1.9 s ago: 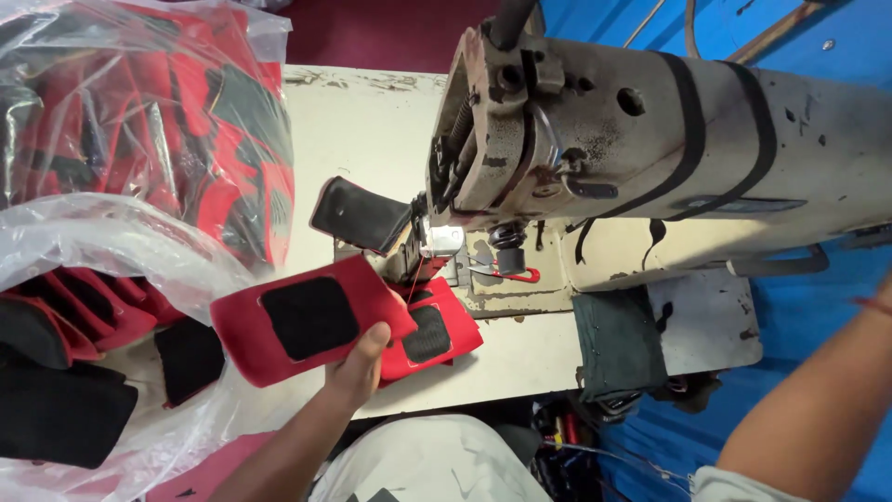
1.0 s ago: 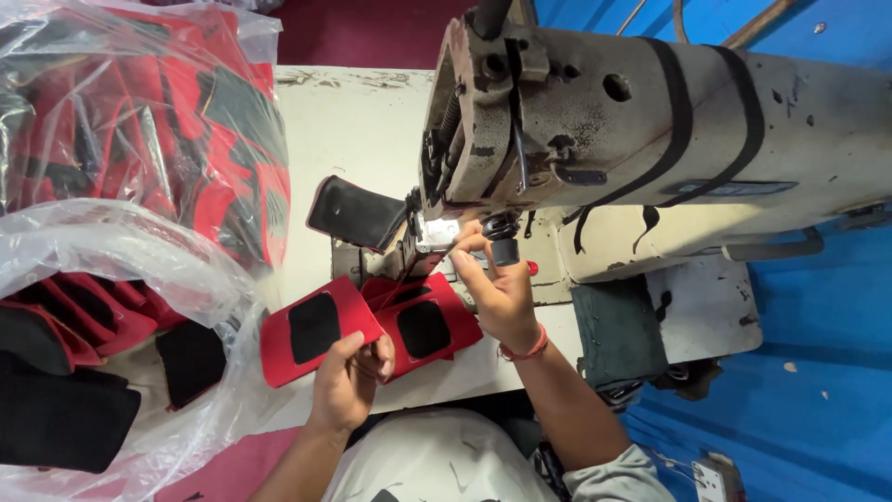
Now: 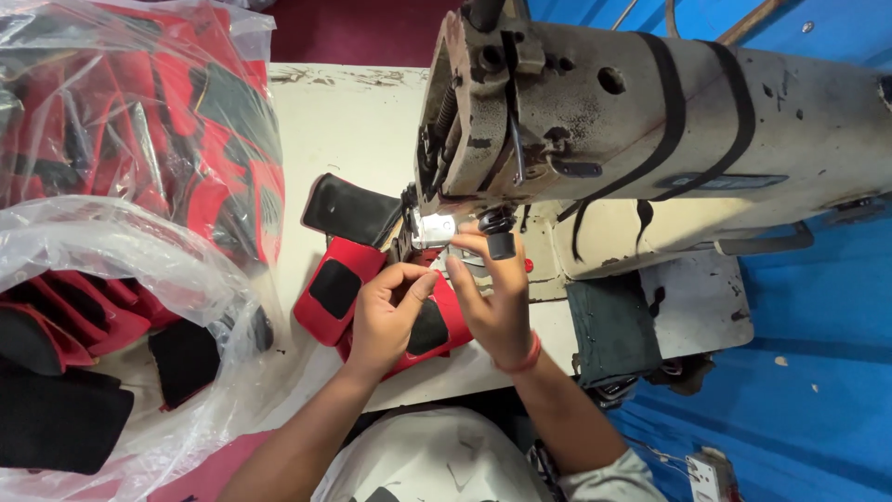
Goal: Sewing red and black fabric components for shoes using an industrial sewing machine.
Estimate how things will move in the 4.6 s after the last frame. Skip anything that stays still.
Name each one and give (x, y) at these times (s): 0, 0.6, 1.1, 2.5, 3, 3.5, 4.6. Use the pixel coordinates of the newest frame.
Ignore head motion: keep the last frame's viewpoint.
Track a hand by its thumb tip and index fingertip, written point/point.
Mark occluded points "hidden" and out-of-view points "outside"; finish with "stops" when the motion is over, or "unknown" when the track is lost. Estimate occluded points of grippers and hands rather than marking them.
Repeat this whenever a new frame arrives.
red shoe tongue with black patch: (336, 289) (336, 289) (336, 289) (336, 289) (326, 284) (350, 239) (346, 199)
left hand: (432, 279)/(436, 281) (421, 292)/(418, 287) (413, 287)/(412, 286) (419, 323)/(417, 311) (394, 361)/(399, 352) (361, 267)/(373, 269) (388, 236)/(395, 226)
right hand: (452, 261)/(457, 246) (430, 257)/(430, 237) (434, 252)/(445, 241) (475, 299)/(474, 277) (395, 303)/(385, 284) (412, 281)/(411, 269) (442, 241)/(437, 230)

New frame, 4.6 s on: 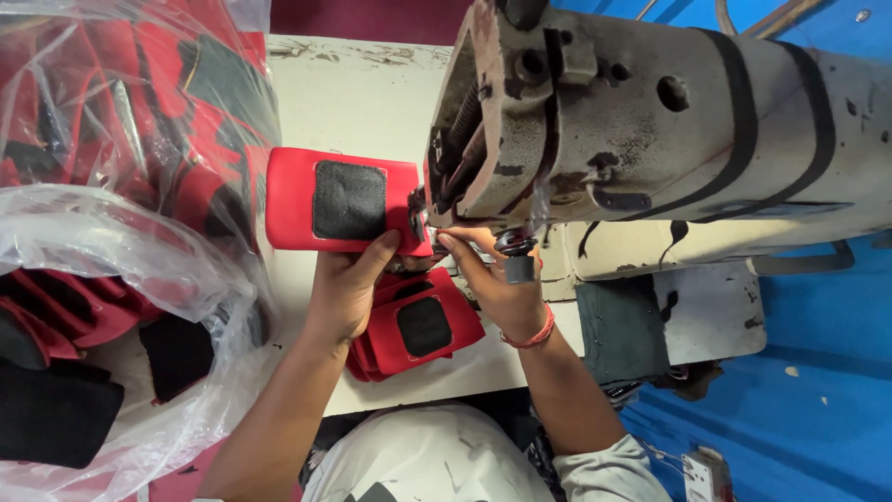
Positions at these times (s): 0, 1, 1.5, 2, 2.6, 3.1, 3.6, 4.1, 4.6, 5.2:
red shoe tongue with black patch: (348, 201) (337, 195) (345, 202) (353, 260) (353, 279) (394, 301) (389, 298) (394, 295) stops
left hand: (393, 235)/(400, 225) (384, 215)/(390, 216) (317, 216)/(322, 195) (320, 292)/(338, 262) (350, 348)/(381, 313) (355, 289)/(375, 269) (380, 250)/(384, 240) (376, 239)/(382, 232) (392, 223)/(397, 212) (389, 222)/(402, 212)
right hand: (450, 242)/(446, 230) (485, 223)/(474, 203) (476, 276)/(480, 264) (441, 339)/(445, 285) (434, 353)/(444, 280) (435, 341)/(444, 284) (430, 340)/(434, 287) (440, 326)/(443, 277) (446, 320)/(444, 275) (451, 316)/(447, 274)

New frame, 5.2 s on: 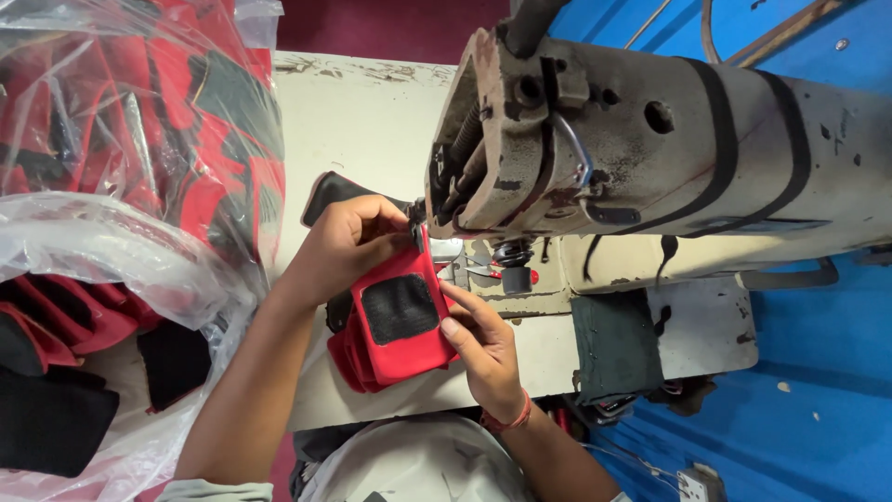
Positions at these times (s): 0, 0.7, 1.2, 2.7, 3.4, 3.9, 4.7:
red shoe tongue with black patch: (399, 307) (453, 298) (469, 288) (460, 253) (422, 204) (408, 184) (375, 195)
left hand: (391, 233)/(403, 224) (361, 239)/(369, 250) (424, 289)/(414, 259) (408, 253)/(405, 230) (406, 202)/(419, 214) (405, 204)/(417, 197) (381, 247)/(380, 230)
right hand: (448, 326)/(445, 285) (519, 286)/(535, 241) (506, 296)/(515, 254) (514, 249)/(517, 231) (508, 231)/(522, 203) (507, 233)/(505, 217) (844, 289)/(840, 284)

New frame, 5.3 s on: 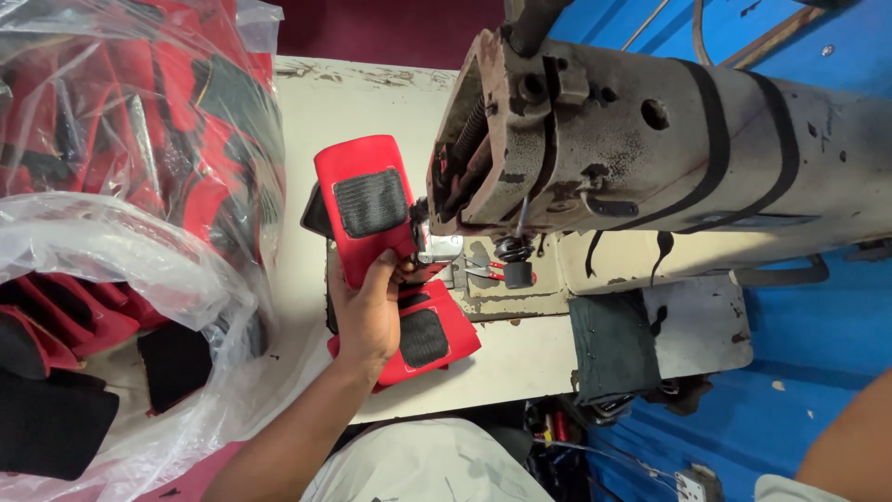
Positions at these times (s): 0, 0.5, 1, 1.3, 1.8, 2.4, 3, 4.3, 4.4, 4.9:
red shoe tongue with black patch: (369, 206) (390, 189) (372, 290) (369, 277) (362, 241) (355, 203) (351, 210) (484, 292) (477, 304) (472, 286)
left hand: (387, 254)/(379, 235) (365, 225)/(380, 212) (397, 307)/(381, 272) (388, 297)/(380, 274) (382, 261)/(377, 239) (372, 225)/(368, 209) (317, 235)/(290, 178) (425, 290)/(419, 282) (418, 291)/(412, 282) (411, 287)/(410, 277)

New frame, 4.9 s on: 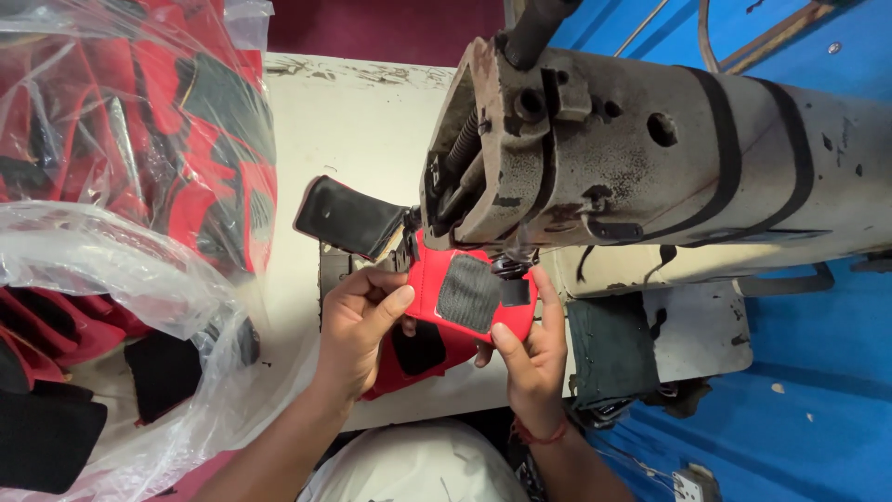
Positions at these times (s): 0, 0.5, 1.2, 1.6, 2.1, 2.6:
red shoe tongue with black patch: (468, 291) (468, 267) (442, 247) (430, 226) (387, 196) (376, 202)
left hand: (406, 293)/(404, 282) (407, 280)/(404, 267) (400, 239)/(394, 219) (407, 212)/(407, 234) (390, 246)/(398, 238) (389, 252)/(389, 240)
right hand: (502, 328)/(539, 269) (510, 286)/(531, 235) (508, 254)/(496, 260) (509, 245)/(503, 241) (466, 305)/(471, 277) (422, 333)/(421, 308)

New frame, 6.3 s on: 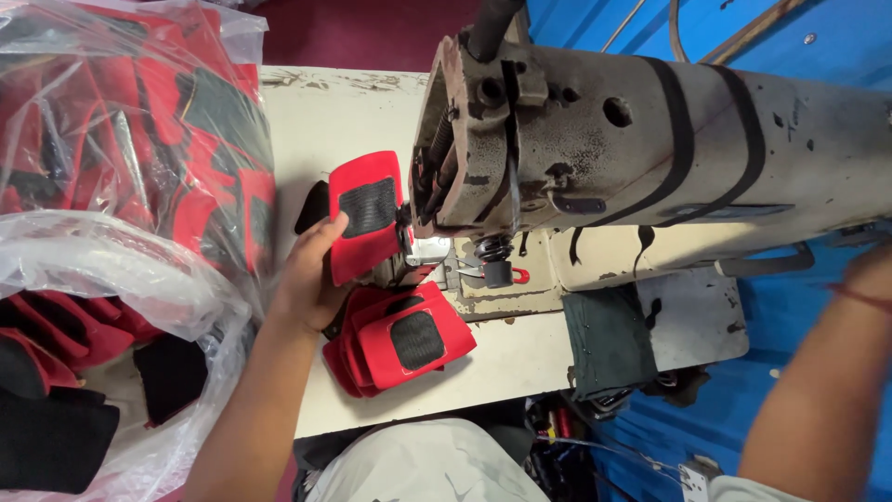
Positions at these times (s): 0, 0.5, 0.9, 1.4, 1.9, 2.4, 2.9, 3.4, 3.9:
red shoe tongue with black patch: (367, 212) (351, 288) (346, 284) (349, 275) (344, 249) (338, 220) (342, 223) (342, 223) (271, 270)
left hand: (326, 217)/(358, 212) (376, 304)/(361, 269) (370, 300)/(354, 274) (371, 292)/(367, 275) (369, 259)/(361, 238) (361, 233)/(360, 228) (370, 238)/(380, 230) (382, 248)/(388, 236) (341, 275)/(321, 250)

